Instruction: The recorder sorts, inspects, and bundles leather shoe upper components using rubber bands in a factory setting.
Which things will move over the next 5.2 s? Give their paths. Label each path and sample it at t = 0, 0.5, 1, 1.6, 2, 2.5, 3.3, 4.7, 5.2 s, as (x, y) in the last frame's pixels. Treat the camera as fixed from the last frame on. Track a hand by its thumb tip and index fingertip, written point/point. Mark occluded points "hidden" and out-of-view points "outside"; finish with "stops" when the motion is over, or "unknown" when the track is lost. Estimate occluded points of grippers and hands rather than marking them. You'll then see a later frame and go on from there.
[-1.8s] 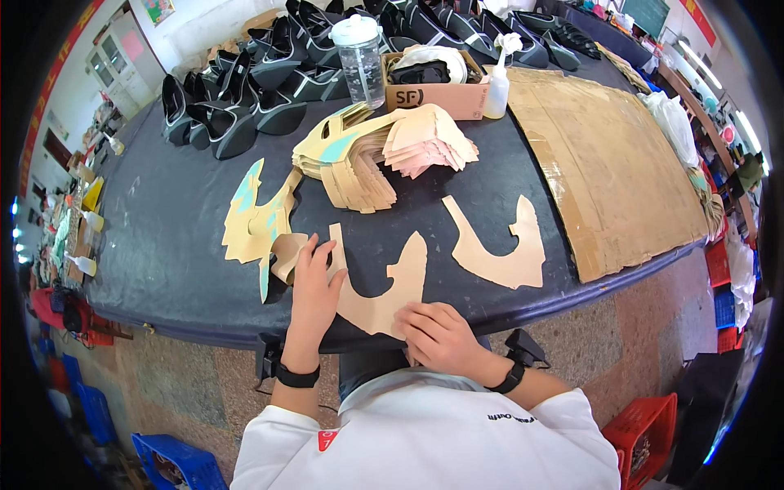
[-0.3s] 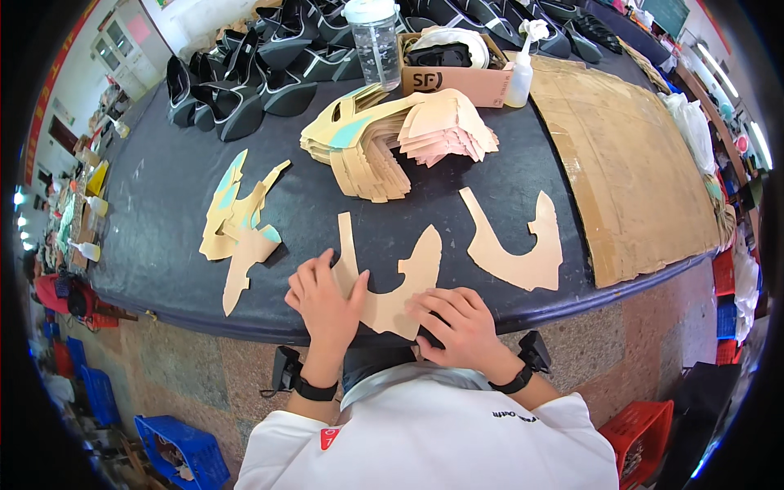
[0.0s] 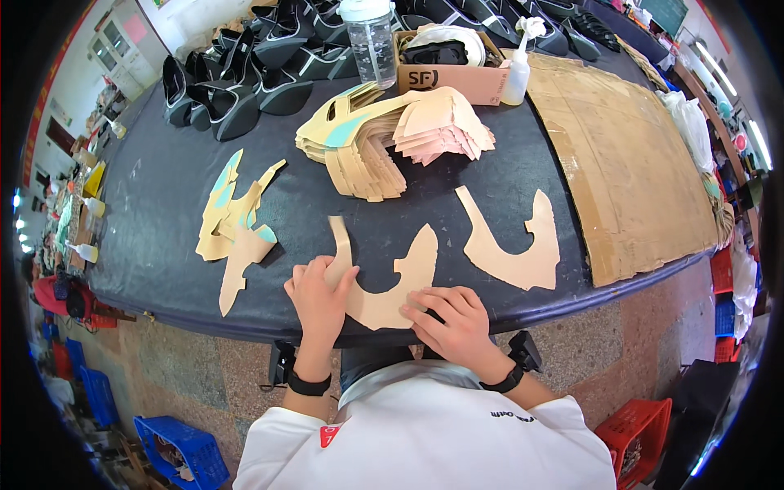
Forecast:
U-shaped beige leather shoe upper: (381, 307) (364, 311) (365, 312) (365, 311) (365, 310) (368, 312) (349, 302) (349, 302) hidden
left hand: (355, 272)/(330, 260) (328, 260)/(326, 245) (326, 262)/(324, 245) (332, 263)/(329, 252) (332, 263)/(330, 252) (327, 271)/(322, 255) (400, 315)/(399, 316) (612, 331)/(591, 331) (663, 391)/(659, 384)
right hand: (420, 322)/(410, 309) (396, 333)/(383, 321) (399, 333)/(384, 326) (397, 333)/(383, 323) (396, 331)/(385, 321) (419, 341)/(388, 316) (433, 331)/(406, 309) (623, 314)/(619, 317) (686, 351)/(704, 324)

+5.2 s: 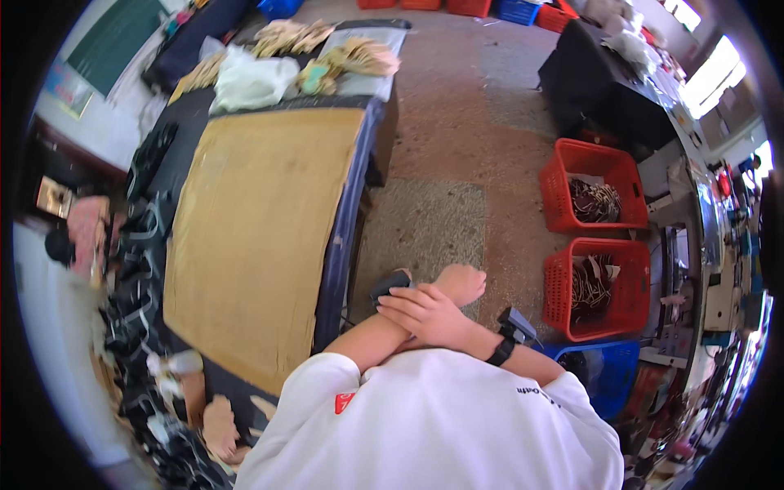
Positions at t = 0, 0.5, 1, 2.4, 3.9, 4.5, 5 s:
left hand: (483, 286)/(473, 286) (492, 173)/(487, 184) (467, 85)/(469, 88) (369, 33)/(368, 35) (342, 29)/(339, 34) (344, 22)/(340, 32) (342, 20)/(336, 29)
right hand: (402, 341)/(385, 307) (436, 186)/(421, 163) (446, 82)/(429, 72) (345, 35)/(342, 33) (340, 20)/(333, 23) (336, 23)/(333, 25) (330, 25)/(329, 27)

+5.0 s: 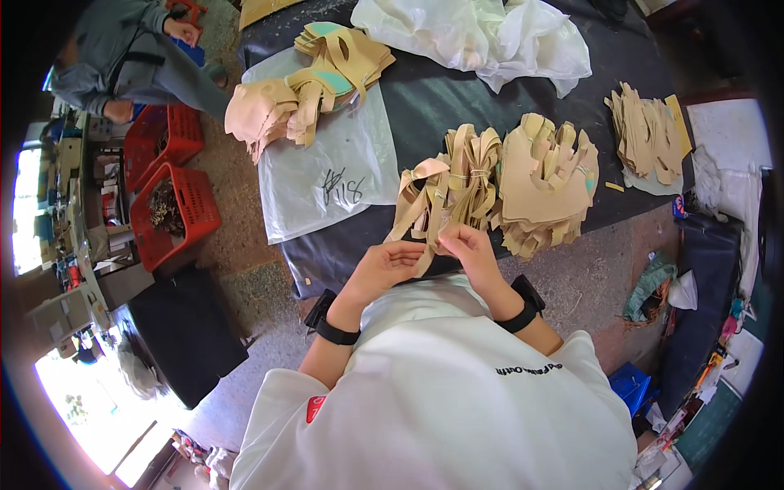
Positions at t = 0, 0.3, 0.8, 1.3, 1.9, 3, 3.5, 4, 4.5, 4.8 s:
small bundle of pinkish leather straps: (409, 202) (413, 214) (417, 229) (401, 225) (369, 216) (377, 214) stops
thin banded bundle of tan straps: (435, 214) (444, 230) (450, 245) (434, 254) (478, 259) (422, 270) (416, 275) (386, 237) (424, 250) (424, 250)
left hand: (416, 268)/(423, 244) (417, 256)/(422, 236) (419, 226)/(411, 215) (409, 227)/(398, 213) (378, 213)/(364, 194) (340, 355)/(337, 358) (335, 348)/(332, 352) (336, 318)/(330, 324) (426, 252)/(426, 247) (430, 206)/(427, 225)
right hand: (435, 244)/(439, 244) (437, 245)/(448, 222) (443, 258)/(442, 222) (423, 244)/(427, 231) (507, 201)/(490, 200) (441, 235)/(437, 236) (437, 241)/(433, 242) (406, 220)/(411, 207) (477, 177)/(496, 176) (486, 191)/(497, 189)

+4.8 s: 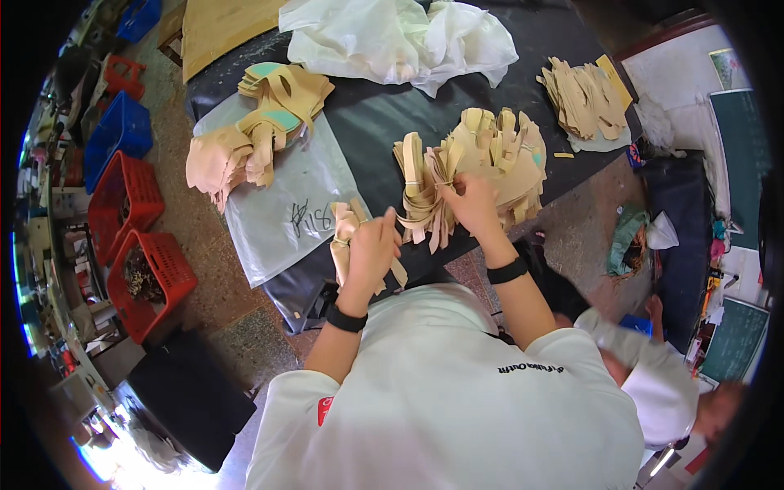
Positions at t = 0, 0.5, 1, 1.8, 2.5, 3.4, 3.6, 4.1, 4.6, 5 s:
thick bundle of beige leather straps: (441, 187) (473, 196) (466, 199) (461, 192) (463, 191) (427, 186) (427, 188) (436, 196) stops
thick bundle of yellowish-tan straps: (413, 184) (413, 184) (411, 184) (411, 184) (407, 184) (394, 201) (398, 201) (410, 206) (415, 209) (417, 210)
left hand: (393, 217)/(395, 235) (406, 199)/(412, 190) (396, 213)/(403, 209) (367, 237)/(350, 229) (409, 193)/(396, 185) (391, 197)/(395, 184) (391, 195)/(398, 185) (397, 200)/(412, 187) (407, 209)/(413, 192) (410, 212)/(411, 193)
right hand: (442, 190)/(452, 186) (477, 187)/(469, 187) (471, 196)/(463, 199) (455, 192)/(460, 190) (450, 208)/(471, 200) (427, 200)/(442, 175) (426, 206)/(433, 183) (420, 214)/(426, 197) (422, 214)/(428, 208) (426, 214)/(431, 208)

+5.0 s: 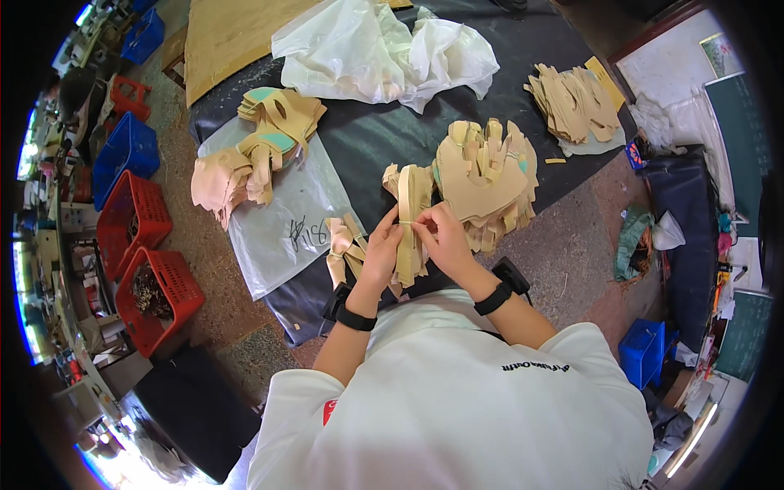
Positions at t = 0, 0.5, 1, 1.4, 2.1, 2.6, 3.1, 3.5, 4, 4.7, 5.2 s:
thick bundle of beige leather straps: (392, 181) (392, 181) (392, 181) (392, 181) (392, 181) (392, 181) (392, 181) (392, 181) (392, 181) (392, 181) (414, 212)
thick bundle of yellowish-tan straps: (408, 223) (408, 224) (404, 221) (401, 221) (385, 226) (392, 230) (391, 232) (389, 233) (390, 232) (389, 236) (383, 239)
left hand: (402, 225)/(403, 207) (410, 229)/(397, 207) (408, 226)/(395, 208) (402, 220)/(395, 207) (386, 223)/(393, 220) (390, 229)/(400, 224) (390, 232)/(399, 225) (390, 234)/(398, 224) (391, 235)/(400, 226) (390, 238)/(398, 229) (383, 240)/(392, 230)
right hand: (417, 226)/(422, 221) (421, 231)/(424, 223) (415, 254)/(420, 237) (415, 253)/(418, 241) (416, 244)/(418, 242) (411, 249)/(413, 247) (411, 249)/(414, 244) (455, 211)/(466, 171) (454, 216)/(462, 176) (468, 214)/(463, 178) (441, 219)/(444, 197)

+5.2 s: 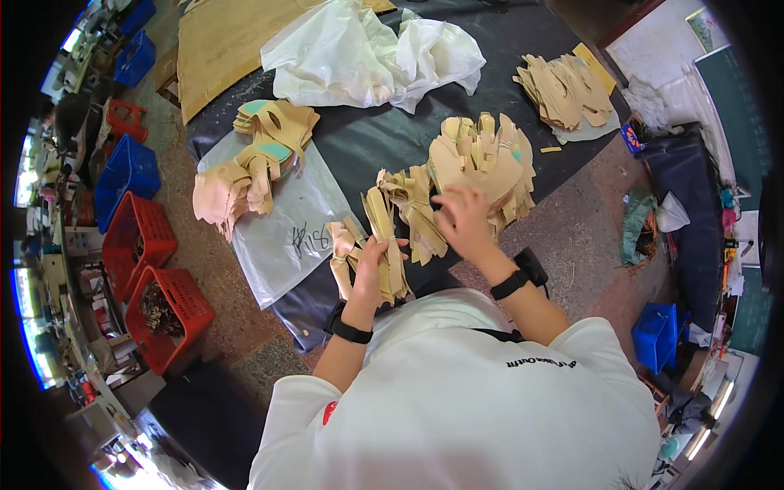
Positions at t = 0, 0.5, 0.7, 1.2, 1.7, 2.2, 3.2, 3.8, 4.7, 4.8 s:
thick bundle of beige leather straps: (413, 211) (385, 210) (388, 203) stops
thick bundle of yellowish-tan straps: (385, 240) (379, 245) (378, 243) (368, 242) (356, 236) (366, 239) (360, 272) (346, 263) (362, 245) (359, 247)
bundle of wide pinkish-beige leather pieces: (420, 184) (420, 184) (420, 201) (397, 212) (382, 220) (383, 227) (339, 239) (350, 240) (381, 246) (380, 243)
left hand: (385, 241)/(393, 231) (375, 245)/(386, 237) (373, 243)/(383, 234) (383, 241)/(381, 231) (378, 228)/(371, 220) (371, 235)/(378, 226) (335, 249)/(351, 232) (325, 260)/(354, 242) (361, 247)/(367, 233) (361, 247)/(364, 233)
right hand: (441, 216)/(442, 194) (402, 263)/(396, 246) (416, 242)/(410, 228) (420, 230)/(415, 221) (411, 248)/(405, 239) (414, 246)/(407, 238) (404, 260)/(393, 263) (400, 256)/(392, 261) (395, 259)/(393, 261) (394, 261)/(393, 263)

